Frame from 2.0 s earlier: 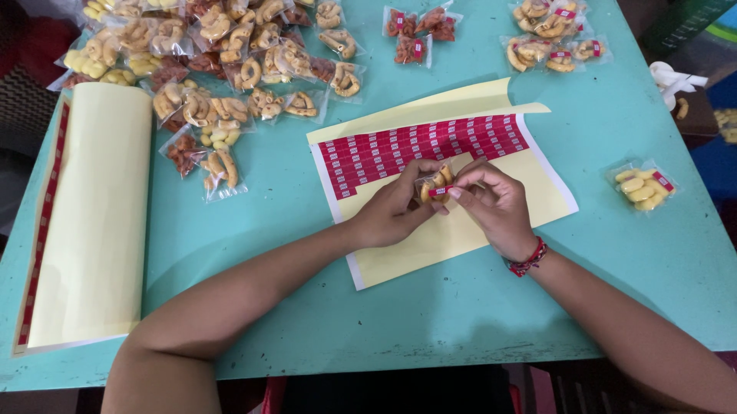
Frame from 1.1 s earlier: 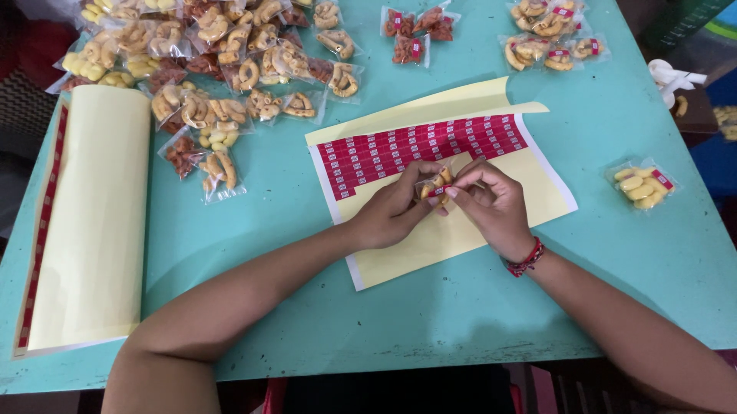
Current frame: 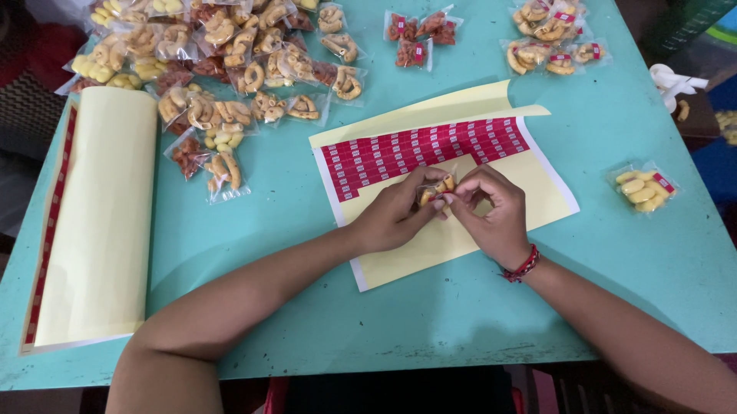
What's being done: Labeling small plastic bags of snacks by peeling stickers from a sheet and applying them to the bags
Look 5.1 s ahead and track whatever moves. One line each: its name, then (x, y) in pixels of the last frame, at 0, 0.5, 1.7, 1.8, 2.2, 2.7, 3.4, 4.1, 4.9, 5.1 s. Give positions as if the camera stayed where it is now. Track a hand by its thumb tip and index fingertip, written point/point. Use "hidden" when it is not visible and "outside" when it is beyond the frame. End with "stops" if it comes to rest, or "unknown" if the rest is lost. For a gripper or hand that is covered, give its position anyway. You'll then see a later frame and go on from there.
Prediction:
left hand: (445, 203)/(451, 178) (436, 197)/(447, 180) (441, 194)/(447, 178) (439, 194)/(448, 176) (433, 195)/(450, 176) (441, 199)/(444, 178) (441, 203)/(443, 177) (431, 189)/(437, 177) (438, 196)/(443, 181) (434, 195)/(443, 181)
right hand: (445, 193)/(456, 197) (445, 196)/(454, 187) (446, 196)/(446, 183) (447, 195)/(447, 183) (447, 194)/(447, 183) stops

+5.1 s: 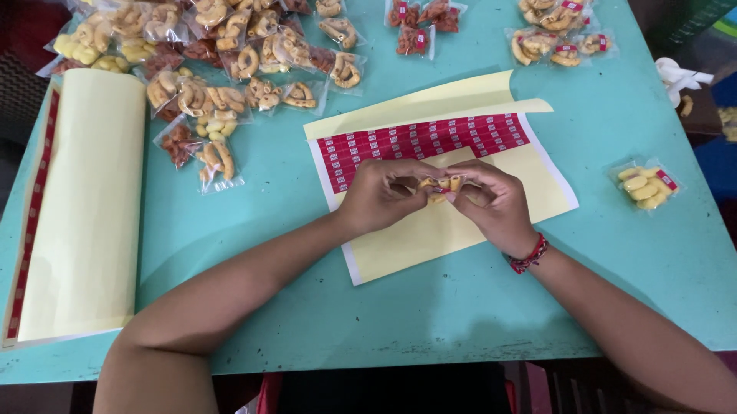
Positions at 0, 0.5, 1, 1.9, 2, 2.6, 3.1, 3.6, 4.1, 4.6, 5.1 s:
bag of tan curled snacks: (440, 187) (440, 189) (441, 190) (573, 3) (563, 7) (509, 14) stops
sheet of red stickers: (443, 189) (443, 189) (443, 189) (443, 189) (443, 189) (440, 184) (449, 165) stops
small red sticker: (441, 190) (441, 190) (440, 191) outside (570, 1) (526, 6) stops
left hand: (434, 189)/(444, 175) (437, 191)/(446, 177) (436, 183)/(449, 170) (421, 205)/(431, 183) (413, 202)/(435, 182) (414, 196)/(424, 156) (372, 150)/(394, 143) stops
right hand: (445, 195)/(443, 173) (444, 194)/(442, 177) (450, 188)/(445, 171) outside outside/(588, 2) outside/(567, 1) (393, 187)/(381, 184) (387, 185)/(373, 188) stops

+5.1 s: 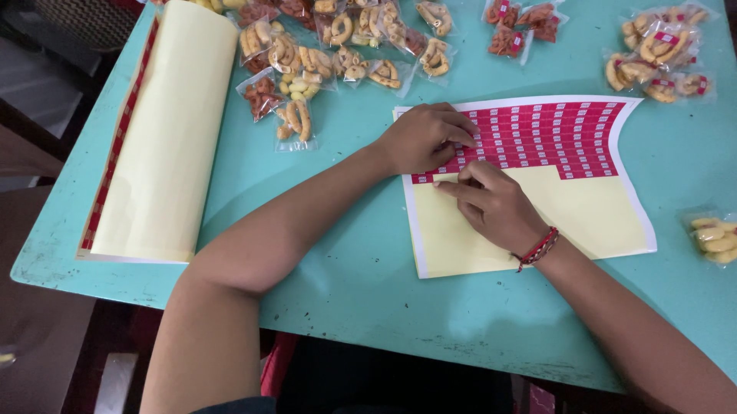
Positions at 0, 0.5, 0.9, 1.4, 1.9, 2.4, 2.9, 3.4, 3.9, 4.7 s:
sheet of red stickers: (523, 181) (524, 180) (529, 169) (521, 155) (503, 130) (495, 130) stops
small red sticker: (423, 178) (423, 178) (423, 178) (423, 178) (423, 178) (515, 211) stops
left hand: (451, 145)/(473, 146) (453, 147)/(473, 144) (468, 160)/(447, 154) (474, 219)/(501, 160) (493, 199)/(490, 151) (489, 219)/(486, 152) (492, 221)/(485, 151) (492, 221)/(486, 151) (491, 221)/(485, 151) (498, 221)/(485, 148)
right hand: (461, 188)/(444, 189) (464, 190)/(447, 190) (492, 208)/(473, 210) (511, 204)/(506, 194) (510, 220)/(519, 201) (521, 219)/(526, 205) (521, 216)/(525, 206) (522, 214)/(527, 207) (523, 215)/(528, 206) (525, 206)/(518, 204)

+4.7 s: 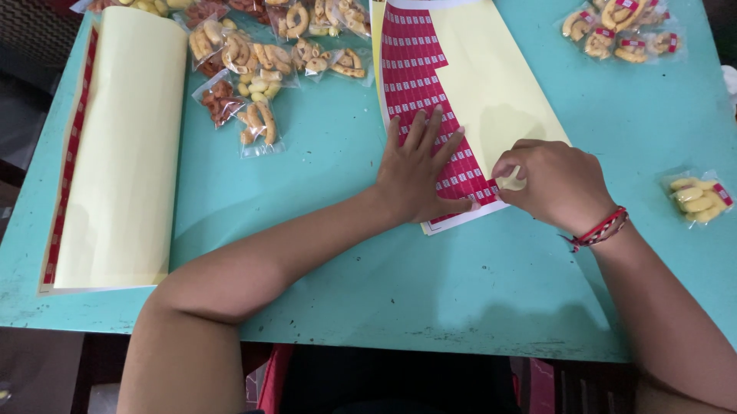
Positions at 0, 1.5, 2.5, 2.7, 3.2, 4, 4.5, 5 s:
sheet of red stickers: (464, 112) (461, 111) (500, 178) (502, 167) (516, 171) stops
small red sticker: (496, 191) (556, 201) (532, 233) (537, 251) (553, 244) (575, 242) (569, 226) (605, 197)
small bag of tan snacks: (348, 63) (348, 63) (348, 63) (348, 63) (348, 63) (350, 63) (365, 92) (369, 95)
left hand: (479, 205)/(459, 130) (474, 207)/(463, 131) (466, 251)/(491, 163) (446, 216)/(474, 145) (332, 35)/(304, 29) (345, 56)/(339, 15) (355, 72)/(345, 27) (358, 33)/(351, 52)
right hand: (504, 186)/(498, 185) (517, 179)/(509, 183) (522, 179)/(521, 186) (529, 184)/(529, 193) (529, 176)/(533, 182) (524, 174)/(528, 179) (522, 173)/(520, 175) (543, 136)/(543, 139)

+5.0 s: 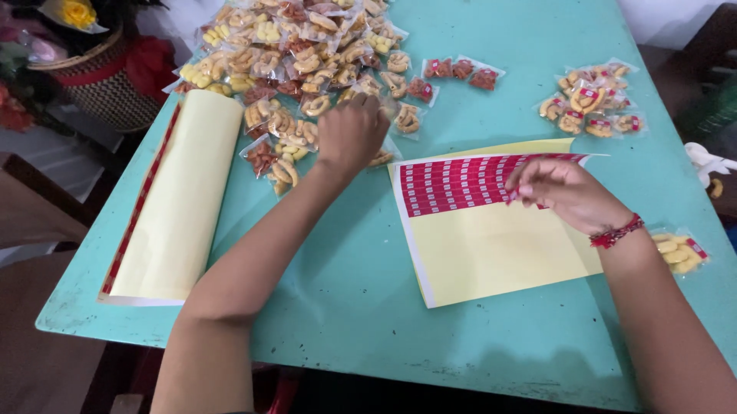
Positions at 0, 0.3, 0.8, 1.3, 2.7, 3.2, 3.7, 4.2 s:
bag of yellow snacks: (366, 90) (449, 144) (465, 176) (467, 182) stops
small red sticker: (511, 197) (509, 169) (481, 180) (472, 186) stops
left hand: (374, 110)/(367, 122) (428, 141)/(442, 132) (467, 192)/(455, 168) (465, 206)/(455, 173) (467, 195)/(460, 172) (467, 192)/(458, 172) (462, 190)/(458, 170) (460, 187)/(458, 170)
right hand: (521, 189)/(521, 191) (519, 171)/(522, 166) (492, 179)/(498, 177) (480, 182)/(487, 181) (479, 184)/(484, 183) stops

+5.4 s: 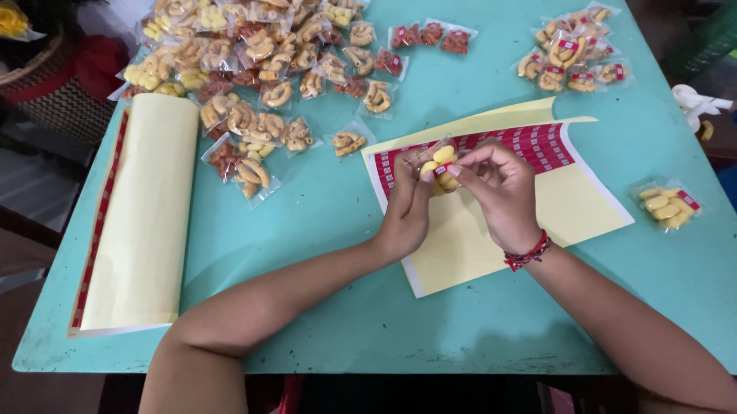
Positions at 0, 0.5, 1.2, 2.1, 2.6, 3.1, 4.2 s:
bag of yellow snacks: (440, 166) (442, 166) (450, 168) (455, 162) (447, 168) (450, 168) (452, 170)
small red sticker: (441, 169) (445, 169) (447, 170) (456, 161) (453, 164) stops
left hand: (425, 169)/(429, 155) (429, 174)/(430, 164) (457, 173)/(444, 151) (449, 163)/(454, 143) (450, 170)/(446, 150) (441, 166)/(444, 153) (445, 176)/(447, 153)
right hand: (449, 167)/(457, 165) (453, 166)/(462, 163) (454, 163)/(463, 150) (466, 154)/(470, 142) (451, 169)/(458, 150) (461, 166)/(461, 148) (458, 171)/(459, 157)

